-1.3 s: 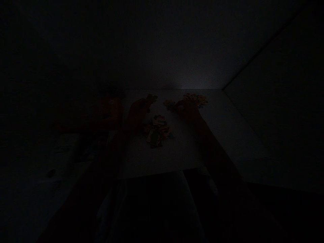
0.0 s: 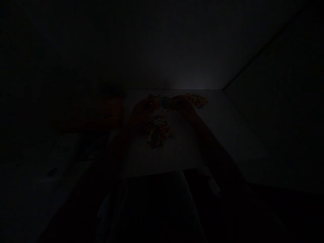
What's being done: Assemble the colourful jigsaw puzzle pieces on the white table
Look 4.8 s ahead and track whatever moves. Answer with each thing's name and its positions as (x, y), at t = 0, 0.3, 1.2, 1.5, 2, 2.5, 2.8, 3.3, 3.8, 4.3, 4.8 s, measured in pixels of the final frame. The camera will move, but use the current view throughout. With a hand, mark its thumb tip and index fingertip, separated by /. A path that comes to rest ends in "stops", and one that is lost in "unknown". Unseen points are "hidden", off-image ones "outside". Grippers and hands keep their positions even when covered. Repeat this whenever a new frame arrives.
green and orange jigsaw piece: (153, 99) (153, 99) (153, 99) (153, 99) (153, 99) (153, 99) (153, 99) (153, 99) (149, 99) (172, 108) (172, 108)
blue and orange jigsaw piece: (165, 103) (158, 101) (159, 101) (158, 100) (157, 99) (158, 100) (166, 106) (160, 121) hidden hidden hidden
left hand: (155, 105)/(155, 104) (151, 103)/(151, 102) (150, 103)/(151, 102) (149, 102)/(151, 101) (149, 101)/(150, 100) (150, 101)/(151, 100) (156, 106)/(157, 106) (144, 98)/(146, 100) (134, 92)/(141, 98) (150, 99)/(152, 101) (158, 118)/(156, 119)
right hand: (169, 105)/(171, 100) (174, 100)/(176, 99) (172, 105)/(172, 97) (171, 107)/(173, 101) (170, 109)/(172, 104) (168, 112)/(172, 111) (168, 107)/(169, 111) (174, 106)/(176, 110) (151, 103)/(155, 99) (165, 132)/(161, 120) (175, 138)/(176, 122)

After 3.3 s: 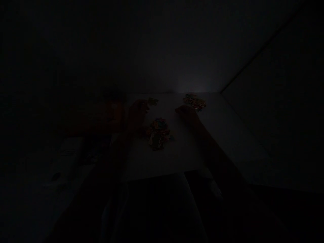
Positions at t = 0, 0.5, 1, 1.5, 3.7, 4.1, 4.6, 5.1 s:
green and orange jigsaw piece: (153, 101) (150, 103) (172, 112) stops
green jigsaw piece: hidden hidden hidden hidden (163, 159) (146, 127) (140, 124) (140, 124)
left hand: (145, 102)/(147, 104) (136, 96)/(142, 102) (151, 103)/(152, 105) (158, 121)/(157, 122) (171, 148)/(171, 136) (160, 131)/(152, 118) (162, 129)/(154, 117) (159, 130)/(154, 118)
right hand: (174, 109)/(176, 113) (152, 107)/(155, 102) (166, 135)/(162, 123) (175, 140)/(177, 125) (182, 145)/(177, 140) (180, 145)/(179, 135) stops

